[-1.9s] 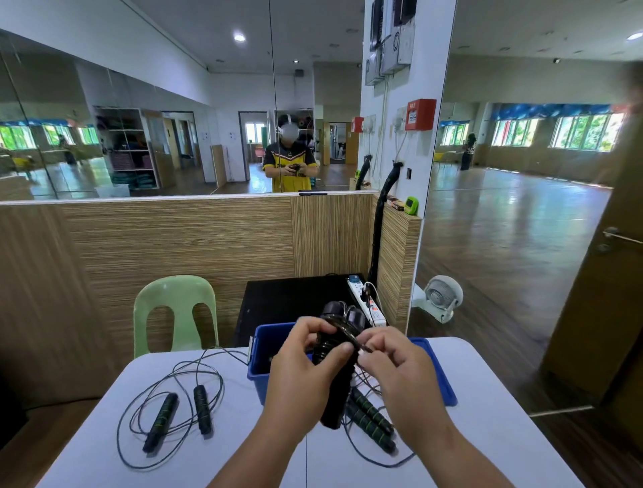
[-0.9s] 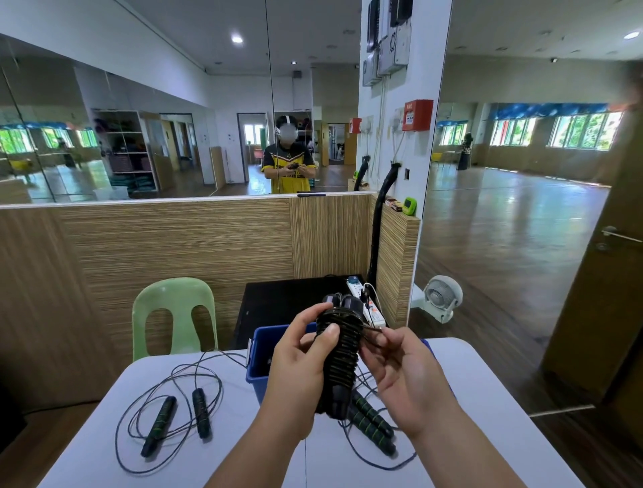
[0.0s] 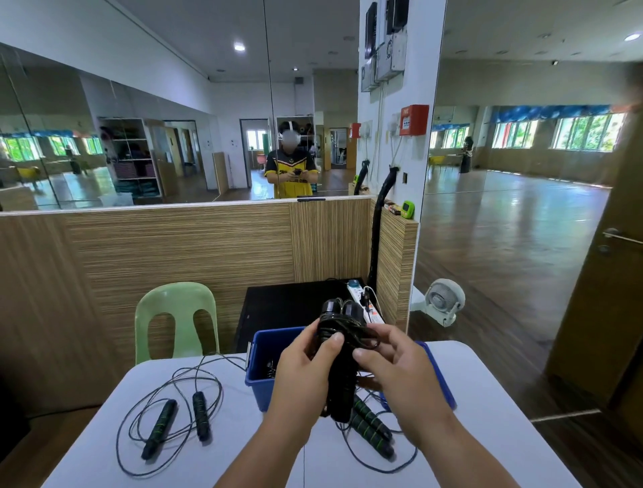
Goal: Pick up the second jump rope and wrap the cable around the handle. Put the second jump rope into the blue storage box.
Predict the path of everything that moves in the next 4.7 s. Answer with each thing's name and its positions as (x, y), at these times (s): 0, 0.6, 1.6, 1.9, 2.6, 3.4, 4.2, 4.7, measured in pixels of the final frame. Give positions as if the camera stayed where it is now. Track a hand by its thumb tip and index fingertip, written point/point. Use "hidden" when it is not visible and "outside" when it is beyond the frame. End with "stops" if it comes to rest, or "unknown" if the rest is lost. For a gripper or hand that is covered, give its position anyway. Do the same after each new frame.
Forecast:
black jump rope with coiled cable: (342, 356) (358, 362) (279, 321) (287, 334) (294, 363) (295, 364) (296, 370) (296, 370)
left hand: (337, 335)/(341, 316) (348, 356)/(355, 330) (276, 318)/(276, 313) (282, 332)/(285, 331) (295, 360)/(287, 359) (295, 364)/(287, 361) (300, 344)/(299, 337) (340, 373)/(344, 366)
right hand: (358, 353)/(361, 329) (375, 355)/(366, 337) (296, 319)/(293, 316) (302, 331)/(300, 329) (308, 362)/(307, 359) (310, 368)/(311, 357) (314, 347)/(311, 336) (368, 381)/(365, 368)

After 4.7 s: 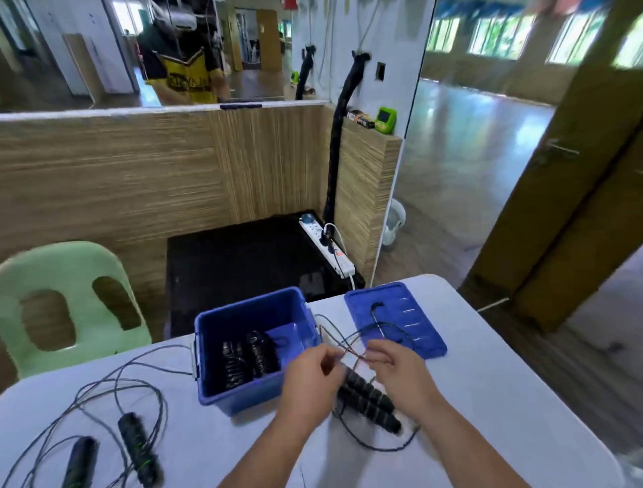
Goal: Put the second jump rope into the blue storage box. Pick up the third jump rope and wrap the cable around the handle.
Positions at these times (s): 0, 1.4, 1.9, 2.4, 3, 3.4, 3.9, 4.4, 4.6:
jump rope with black and green handles: (368, 400) (381, 406) (382, 398) (397, 388) (414, 405) (408, 473) outside outside outside
left hand: (341, 368)/(347, 359) (359, 414)/(369, 400) (361, 396)/(364, 389) (371, 382)/(372, 367) (398, 399)/(383, 371) (405, 478)/(384, 434) outside (453, 333)/(472, 398) (470, 322)/(403, 365)
right hand: (375, 366)/(367, 348) (382, 414)/(369, 391) (386, 409)/(374, 389) (386, 372)/(380, 379) (393, 351)/(366, 392) (406, 379)/(366, 430) (436, 393)/(387, 451) outside outside/(488, 443)

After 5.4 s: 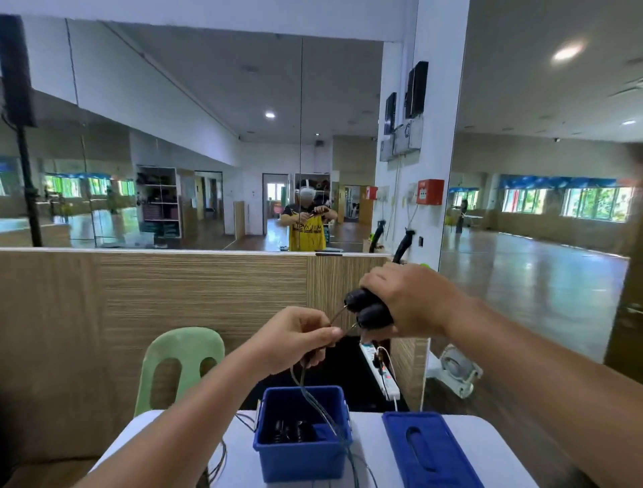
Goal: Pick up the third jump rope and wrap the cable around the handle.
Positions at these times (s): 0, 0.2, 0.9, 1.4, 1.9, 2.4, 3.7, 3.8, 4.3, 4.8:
jump rope with black and green handles: (374, 306) (372, 296) (413, 272) (423, 286) (420, 298) (413, 318) (410, 322) (406, 321) (389, 322) (375, 353)
left hand: (340, 330)/(326, 345) (334, 335)/(320, 327) (360, 289)/(356, 328) (376, 320)/(384, 351) (379, 334)/(377, 364) (376, 344)/(368, 373) (364, 336)/(379, 356) (370, 339)/(377, 367) (378, 354)/(358, 412) (333, 374)/(333, 381)
right hand: (360, 337)/(360, 290) (358, 323)/(360, 279) (393, 249)/(392, 258) (451, 242)/(418, 253) (440, 256)/(417, 259) (421, 281)/(416, 281) (410, 298)/(402, 299) (410, 296)/(404, 298) (414, 284)/(397, 292) (389, 302)/(365, 313)

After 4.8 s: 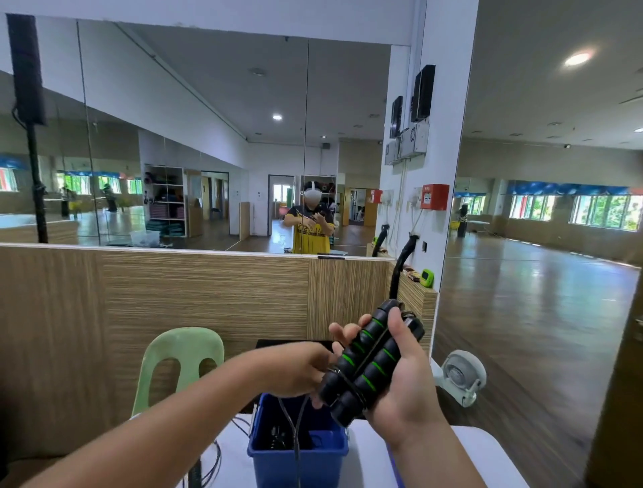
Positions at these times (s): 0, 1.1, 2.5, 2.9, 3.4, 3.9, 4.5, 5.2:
jump rope with black and green handles: (371, 363) (396, 349) (354, 327) (369, 339) (353, 374) (324, 347) (338, 333) (334, 367)
left hand: (327, 383)/(327, 391) (362, 346)/(359, 388) (315, 301)/(330, 321) (321, 313)/(336, 335) (322, 331)/(325, 360) (299, 315)/(304, 345) (296, 310)/(308, 338) (311, 323)/(313, 345)
right hand: (386, 311)/(361, 322) (399, 322)/(393, 326) (329, 366)/(325, 406) (337, 374)/(352, 408) (340, 307)/(363, 323) (331, 345)/(329, 367) (324, 382)/(317, 408) (349, 310)/(368, 325)

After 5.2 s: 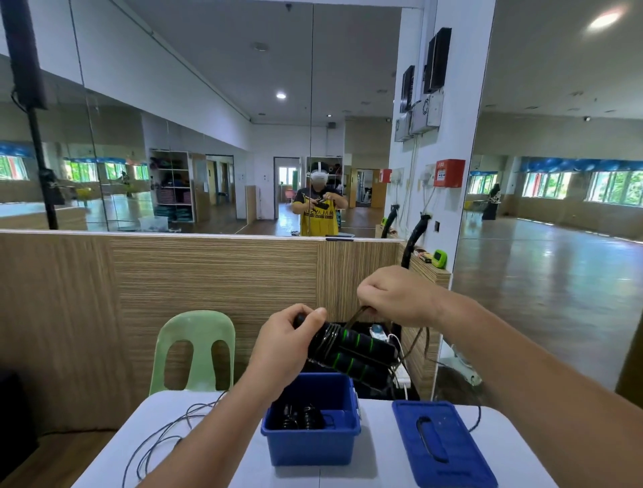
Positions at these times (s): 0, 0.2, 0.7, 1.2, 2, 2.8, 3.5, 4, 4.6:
jump rope with black and green handles: (349, 351) (339, 340) (336, 311) (337, 307) (348, 323) (326, 343) (318, 316) (325, 311) (337, 353)
left hand: (323, 306)/(325, 329) (311, 298)/(313, 318) (301, 286)/(308, 309) (296, 282)/(305, 309) (309, 289)/(310, 314) (303, 305)/(296, 321) (279, 292)/(288, 313) (283, 294)/(290, 316) (306, 312)/(306, 337)
right hand: (363, 292)/(384, 308) (356, 305)/(370, 330) (337, 323)/(332, 348) (328, 343)/(312, 354) (357, 321)/(356, 330) (349, 311)/(342, 325) (321, 332)/(309, 343) (332, 346)/(339, 378) (358, 328)/(369, 344)

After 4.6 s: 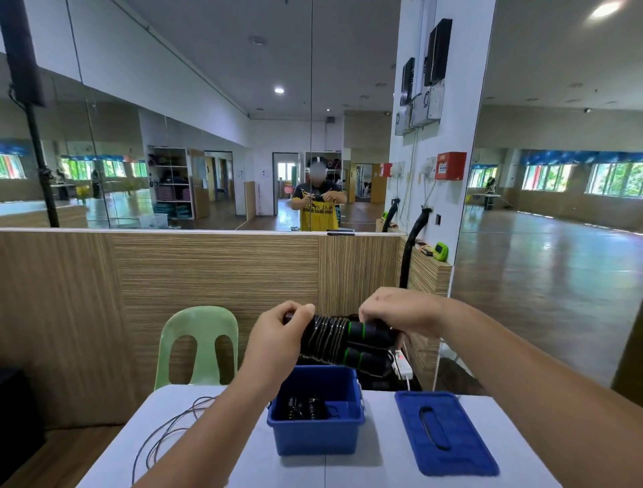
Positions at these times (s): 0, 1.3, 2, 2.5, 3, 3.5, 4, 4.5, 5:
jump rope with black and green handles: (344, 343) (354, 341) (356, 332) (365, 330) (386, 347) (391, 399) (379, 382) (362, 369) (369, 373)
left hand: (313, 304)/(313, 328) (358, 372)/(376, 335) (365, 355)/(373, 323) (365, 349)/(379, 308) (391, 377)/(409, 330) (375, 400)/(414, 384) (369, 396)/(396, 377) (357, 379)/(377, 359) (376, 403)/(387, 355)
right hand: (364, 318)/(375, 333) (362, 369)/(369, 334) (367, 344)/(367, 368) (373, 380)/(368, 409) (384, 365)/(393, 393) (373, 351)/(400, 345) (371, 333)/(395, 349) (389, 351)/(396, 368) (398, 318)/(397, 341)

